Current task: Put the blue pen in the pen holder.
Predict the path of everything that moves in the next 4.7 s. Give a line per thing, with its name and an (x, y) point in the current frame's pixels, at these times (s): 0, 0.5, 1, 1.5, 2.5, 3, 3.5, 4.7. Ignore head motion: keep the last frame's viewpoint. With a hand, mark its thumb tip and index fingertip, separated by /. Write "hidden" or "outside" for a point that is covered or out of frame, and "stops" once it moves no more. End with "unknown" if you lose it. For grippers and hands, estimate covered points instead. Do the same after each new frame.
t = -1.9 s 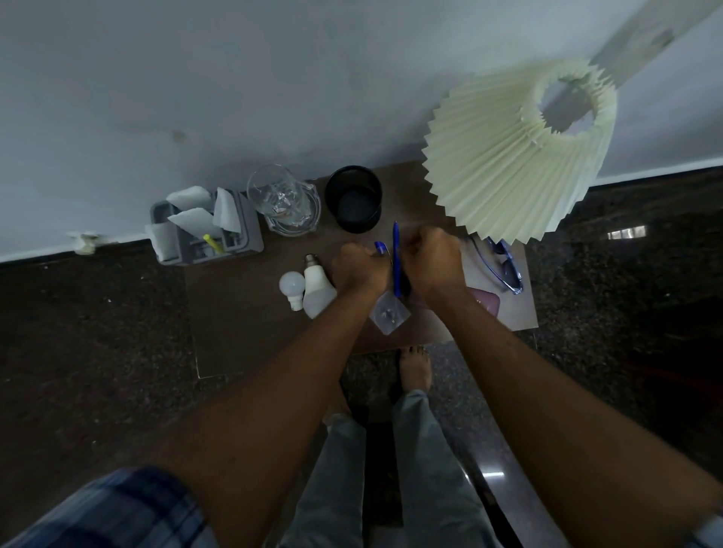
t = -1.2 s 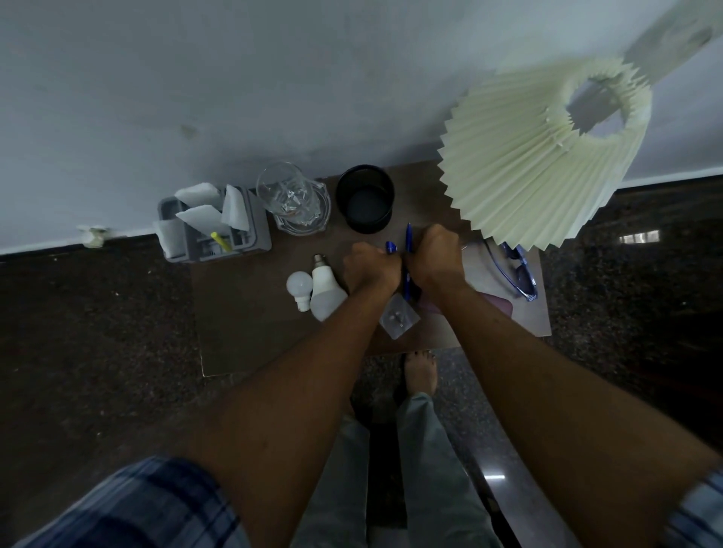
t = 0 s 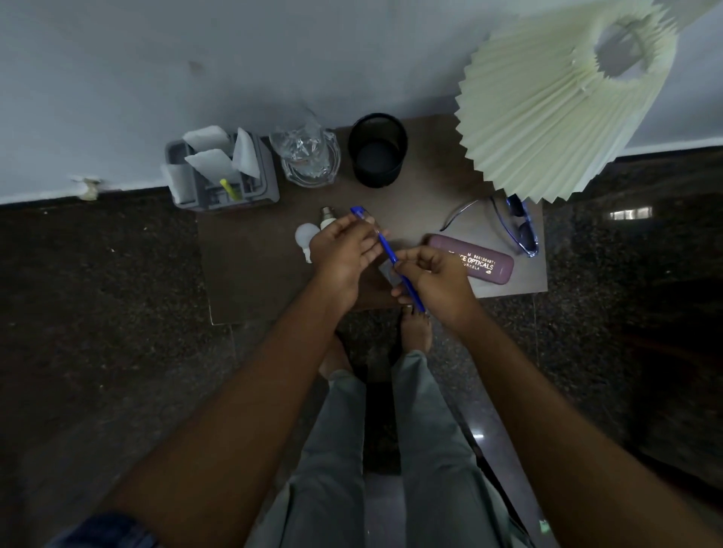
blue pen: (402, 275) (408, 272) (407, 262) (413, 255) (385, 121) (380, 132) (378, 139) (374, 133)
blue pen cap: (360, 215) (363, 211) (364, 210) (392, 215) (385, 51) (376, 93) (372, 109) (373, 109)
left hand: (371, 227)/(369, 219) (373, 221)/(370, 216) (374, 221)/(372, 215) (399, 233)/(394, 215) (383, 76)/(376, 51) (371, 103)/(373, 85) (374, 118)/(362, 95) (354, 346)/(361, 345)
right hand: (399, 265)/(393, 263) (408, 266)/(402, 263) (409, 260)/(402, 261) (400, 204)/(394, 249) (390, 92)/(394, 69) (381, 108)/(382, 108) (387, 123)/(385, 134) (408, 339)/(406, 342)

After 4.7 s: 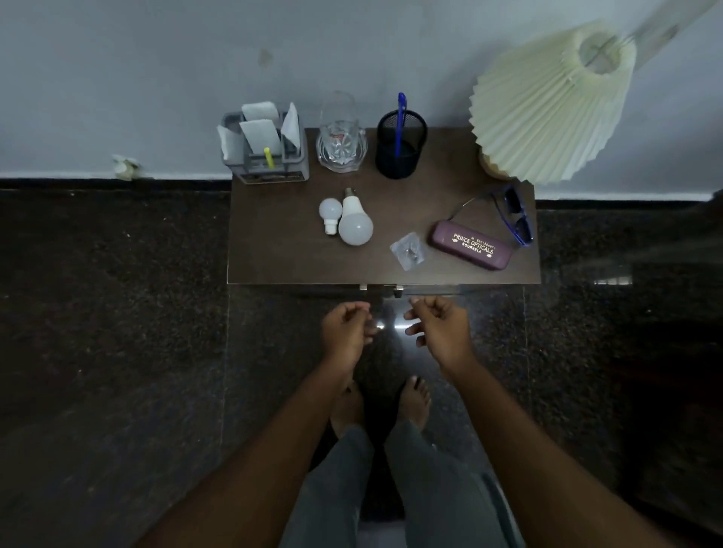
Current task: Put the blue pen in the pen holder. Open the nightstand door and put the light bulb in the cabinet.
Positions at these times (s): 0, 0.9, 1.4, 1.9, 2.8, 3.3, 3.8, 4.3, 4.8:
left brown nightstand door: (307, 290) (315, 304) (319, 356) (298, 385) (258, 419) (262, 437) (271, 461) stops
right brown nightstand door: (458, 290) (453, 300) (456, 335) (460, 350) (503, 360) (510, 350) stops
left hand: (362, 312)/(369, 309) (360, 288)/(364, 298) (366, 319)/(359, 333) (341, 362)/(334, 360) (255, 411)/(247, 401) (268, 382)/(227, 367) (302, 330)/(298, 322) (313, 239)/(304, 222) (328, 211)/(327, 200)
right hand: (415, 303)/(412, 309) (400, 292)/(397, 300) (404, 327)/(409, 324) (406, 362)/(413, 358) (478, 409)/(485, 396) (490, 384)/(515, 359) (410, 338)/(414, 330) (329, 277)/(334, 264) (323, 246)/(333, 237)

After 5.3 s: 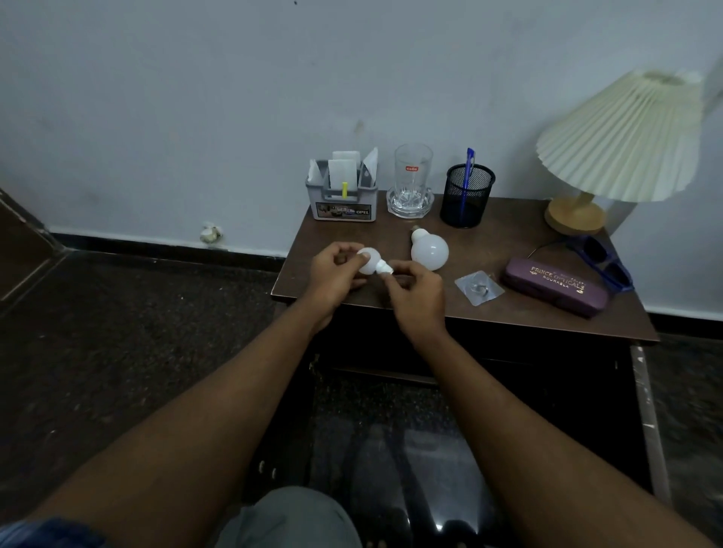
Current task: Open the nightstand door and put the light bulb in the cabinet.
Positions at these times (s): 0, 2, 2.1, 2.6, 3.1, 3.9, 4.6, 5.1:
large white light bulb: (428, 249) (428, 249) (428, 249) (428, 249) (428, 249) (410, 250) (418, 248) (409, 262)
left hand: (365, 256)/(364, 252) (345, 323)/(341, 324) (347, 329)/(341, 328) (347, 339)/(347, 331) (369, 298)/(382, 299) (394, 252)/(387, 247) (394, 253)/(397, 249) (377, 243)/(377, 243)
right hand: (385, 272)/(388, 267) (359, 324)/(358, 326) (364, 327)/(363, 331) (366, 335)/(360, 337) (415, 293)/(417, 299) (414, 262)/(442, 239) (409, 254)/(435, 240) (417, 283)/(431, 252)

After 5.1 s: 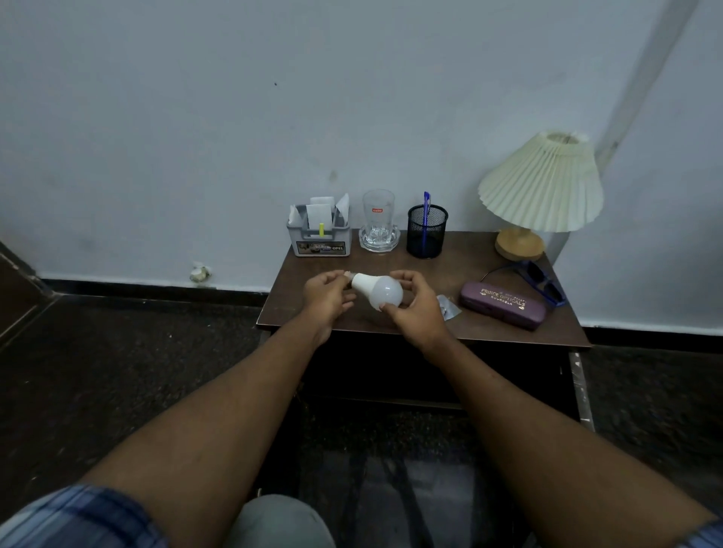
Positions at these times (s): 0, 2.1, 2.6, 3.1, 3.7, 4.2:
left hand: (348, 275)/(349, 274) (344, 347)/(336, 346) unknown
right hand: (383, 307)/(393, 280) (379, 336)/(382, 333) unknown

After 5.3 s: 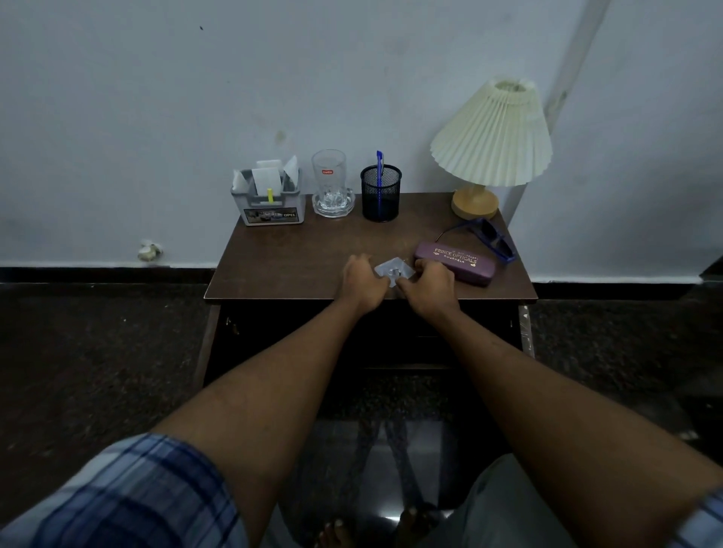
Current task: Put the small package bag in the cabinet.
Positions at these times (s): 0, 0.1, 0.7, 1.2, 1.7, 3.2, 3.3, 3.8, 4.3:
small clear square packet: (394, 271) (394, 270) (390, 274) (382, 280) (371, 342) hidden hidden hidden hidden
left hand: (383, 277)/(369, 264) (391, 275)/(371, 275) (382, 279)/(376, 266) (367, 287)/(366, 277) (356, 347)/(354, 340) (359, 326)/(358, 328) (359, 327)/(358, 326) (368, 325)/(362, 329) (369, 343)/(376, 337)
right hand: (399, 274)/(411, 276) (399, 275)/(412, 274) (398, 282)/(408, 266) (396, 280)/(396, 278) (386, 349)/(384, 342) (382, 308)/(386, 309) (382, 308)/(385, 310) (382, 308)/(392, 309) (386, 329)/(385, 331)

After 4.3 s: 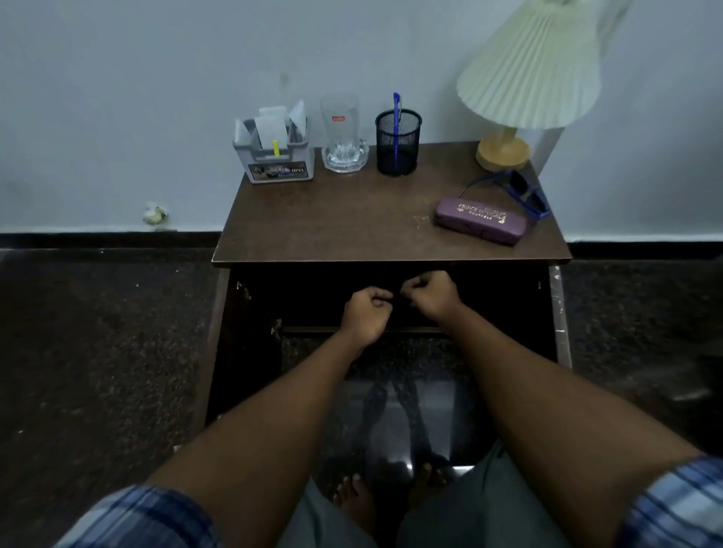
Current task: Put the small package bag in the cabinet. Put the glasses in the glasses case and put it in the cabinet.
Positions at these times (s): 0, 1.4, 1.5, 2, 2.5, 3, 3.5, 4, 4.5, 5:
blue sunglasses: (524, 193) (523, 176) (519, 169) (372, 230) (372, 252) (370, 226) (362, 228) stops
purple glasses case: (480, 220) (480, 220) (480, 220) (480, 220) (480, 220) (480, 220) (480, 220) (480, 220) (469, 213) (462, 219)
left hand: (386, 307)/(393, 301) (425, 239)/(444, 232) (406, 238)/(422, 230) (327, 224)/(323, 211) (360, 249)/(361, 238) (373, 231)/(369, 225) (331, 225)/(333, 228) (333, 220)/(325, 217) (446, 229)/(435, 196) (451, 235)/(433, 195)
right hand: (403, 292)/(403, 294) (532, 193)/(534, 188) (522, 183)/(524, 178) (391, 246)/(397, 232) (381, 253)/(378, 247) (396, 232)/(392, 228) (388, 223)/(390, 215) (390, 223)/(396, 213) (457, 228)/(465, 201) (460, 238)/(464, 213)

